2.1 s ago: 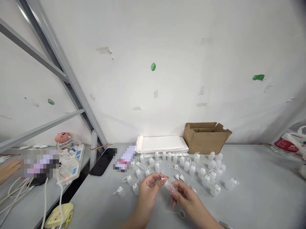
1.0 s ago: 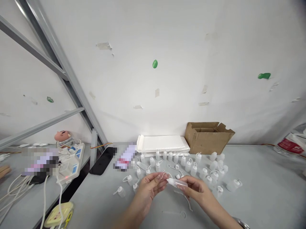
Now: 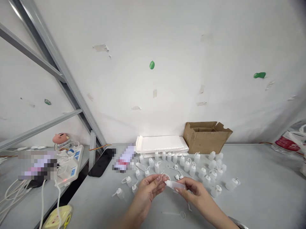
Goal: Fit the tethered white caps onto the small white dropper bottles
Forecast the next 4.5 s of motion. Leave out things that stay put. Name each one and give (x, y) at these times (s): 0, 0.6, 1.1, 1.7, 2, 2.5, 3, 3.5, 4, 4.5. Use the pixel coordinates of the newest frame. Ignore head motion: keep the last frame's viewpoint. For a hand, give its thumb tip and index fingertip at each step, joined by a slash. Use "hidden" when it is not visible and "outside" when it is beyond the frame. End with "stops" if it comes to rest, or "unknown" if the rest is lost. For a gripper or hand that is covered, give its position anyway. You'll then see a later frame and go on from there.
small white dropper bottle: (176, 186) (175, 189) (176, 182) (175, 185) (176, 186) (173, 184) (225, 172) (244, 177) stops
left hand: (162, 175)/(164, 176) (166, 180)/(165, 176) (161, 174)/(165, 173) (164, 176)/(164, 181) (164, 179)/(165, 183) (159, 173)/(162, 174) (168, 185)/(170, 183) (166, 177)/(176, 171) (170, 171)/(176, 169) (169, 173)/(173, 169)
right hand: (175, 186)/(175, 191) (175, 190)/(174, 194) (175, 184)/(175, 190) (175, 186)/(175, 190) (176, 187)/(177, 192) (175, 183)/(176, 192) (226, 177)/(219, 174) (240, 177)/(250, 184) (262, 174)/(252, 169) (225, 158)/(217, 156)

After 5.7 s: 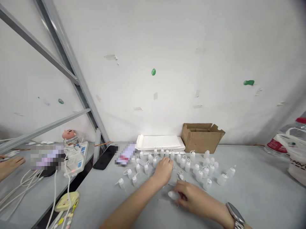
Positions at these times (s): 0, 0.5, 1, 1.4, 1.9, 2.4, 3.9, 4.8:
small white dropper bottle: (174, 196) (182, 164) (180, 166) (175, 169) (174, 173) (173, 176) (177, 179) (173, 178)
thin white cap tether: (171, 185) (179, 185) (173, 170) (166, 162) (174, 162) (177, 165) (180, 170) (174, 166)
left hand: (169, 167)/(174, 168) (176, 188)/(173, 181) (168, 173)/(168, 173) (165, 164)/(164, 166) (166, 165)/(169, 166) (169, 168)/(171, 170) (179, 177)/(182, 175) (170, 171)/(174, 172)
right hand: (179, 198)/(175, 199) (180, 168)/(180, 171) (178, 170)/(177, 173) (175, 173)/(172, 172) (173, 176)/(170, 175) (173, 182)/(171, 174) (165, 183)/(168, 193) (174, 182)/(170, 179)

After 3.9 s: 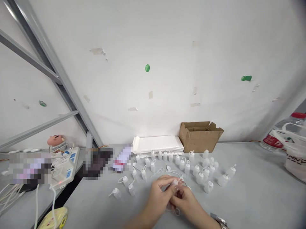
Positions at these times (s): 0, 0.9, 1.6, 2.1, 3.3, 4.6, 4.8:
small white dropper bottle: (177, 187) (173, 186) (171, 186) (170, 184) (169, 187) (170, 185) (171, 181)
thin white cap tether: (183, 183) (176, 177) (173, 176) (171, 179) (171, 179) (171, 175) (172, 173)
left hand: (180, 184)/(182, 181) (170, 178)/(174, 178) (167, 177)/(172, 178) (164, 174)/(172, 177) (166, 174)/(175, 180) (166, 175)/(172, 177) (159, 170)/(167, 175)
right hand: (165, 191)/(169, 202) (174, 189)/(170, 186) (174, 193)/(170, 184) (170, 185)/(171, 196) unknown

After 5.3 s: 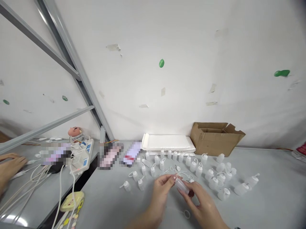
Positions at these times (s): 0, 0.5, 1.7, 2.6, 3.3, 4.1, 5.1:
thin white cap tether: (184, 176) (183, 176) (184, 182) (187, 184) (183, 184) (185, 186) (183, 193)
right hand: (184, 192)/(181, 184) (184, 192)/(181, 185) (180, 189)/(182, 195) (181, 188)/(184, 196) (183, 186)/(180, 196) (183, 194)/(180, 190) (179, 186)/(182, 197)

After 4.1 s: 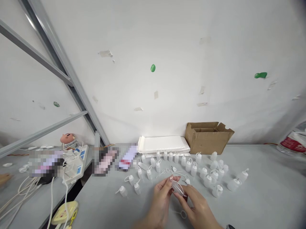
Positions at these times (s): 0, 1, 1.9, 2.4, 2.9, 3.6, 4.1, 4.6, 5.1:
small white dropper bottle: (177, 188) (176, 187) (177, 187) (178, 186) (177, 179) (192, 168) (175, 197) (175, 199) (182, 175)
thin white cap tether: (180, 186) (178, 193) (170, 170) (172, 177) (171, 184) (181, 164) (169, 181) (167, 184) (173, 178)
white nozzle cap: hidden hidden hidden hidden hidden (174, 178) (172, 178) (170, 178) (167, 174)
left hand: (172, 177)/(177, 179) (172, 176)/(177, 180) (171, 175)/(178, 178) (174, 176)/(182, 182) (168, 171)/(177, 173) (169, 178)/(170, 172) (171, 181)/(176, 180) (170, 180)/(173, 180) (169, 176)/(170, 171)
right hand: (178, 194)/(175, 190) (174, 186)/(178, 198) (175, 190)/(174, 189) (180, 183)/(181, 193) (182, 181)/(175, 191) (196, 169)/(187, 175) (182, 200)/(175, 189) (180, 202)/(174, 192) (185, 176)/(181, 187)

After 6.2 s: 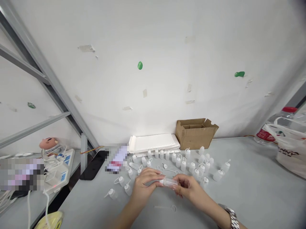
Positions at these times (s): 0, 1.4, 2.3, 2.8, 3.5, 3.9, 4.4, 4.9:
small white dropper bottle: (170, 183) (168, 179) (169, 180) (171, 183) (170, 185) (171, 178) (175, 171) (178, 169)
thin white cap tether: (166, 185) (168, 171) (170, 183) (170, 174) (170, 191) (165, 186) (169, 180) (165, 176)
white nozzle cap: (162, 181) (161, 179) (160, 178) (164, 182) (163, 185) (165, 177) (169, 168) (172, 167)
left hand: (165, 182)/(165, 179) (162, 180)/(161, 173) (161, 180)/(161, 172) (164, 182)/(165, 179) (164, 184)/(165, 179) (160, 172)/(161, 167) (160, 171)/(169, 179) (164, 176)/(161, 175)
right hand: (170, 185)/(172, 190) (171, 176)/(171, 184) (170, 180)/(167, 180) (173, 173)/(172, 191) (171, 177)/(174, 193) (173, 172)/(174, 184) (180, 166)/(179, 178) (181, 164)/(182, 176)

